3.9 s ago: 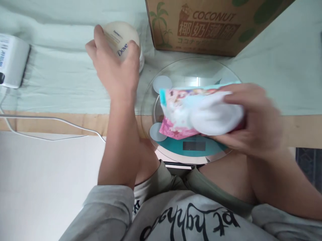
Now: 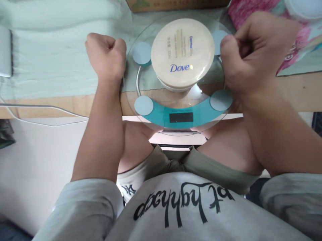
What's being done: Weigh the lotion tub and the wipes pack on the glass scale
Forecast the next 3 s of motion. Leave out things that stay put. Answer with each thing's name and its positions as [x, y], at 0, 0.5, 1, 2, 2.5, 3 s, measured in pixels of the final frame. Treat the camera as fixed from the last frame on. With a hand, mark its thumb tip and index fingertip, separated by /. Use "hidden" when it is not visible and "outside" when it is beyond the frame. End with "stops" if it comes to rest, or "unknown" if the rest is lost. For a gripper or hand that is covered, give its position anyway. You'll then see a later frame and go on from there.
left hand: [112, 34]/[106, 51] [117, 53]/[107, 53] [118, 48]/[108, 44] [119, 53]/[107, 49] [116, 53]/[104, 50] [127, 26]/[111, 35]
right hand: [220, 31]/[233, 50] [209, 59]/[210, 63] [210, 62]/[214, 61] [202, 59]/[213, 65] [210, 64]/[216, 64] [210, 50]/[225, 58]

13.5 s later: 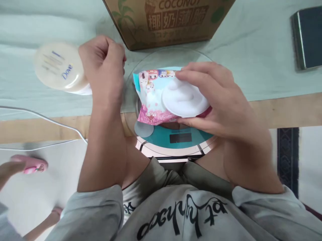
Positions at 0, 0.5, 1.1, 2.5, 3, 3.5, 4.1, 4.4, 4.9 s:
cream Dove lotion tub: [61, 68] [61, 68] [61, 68] [61, 68] [61, 68] [136, 66] [181, 97] stops
pink and blue wipes pack: [176, 96] [177, 96] [177, 96] [177, 98] [220, 85] [276, 67] stops
left hand: [117, 56]/[124, 61] [151, 42]/[156, 55] [117, 48]/[119, 71] unknown
right hand: [178, 116]/[178, 75] [181, 111]/[172, 86] [247, 68]/[228, 77] [169, 117]/[170, 80] unknown

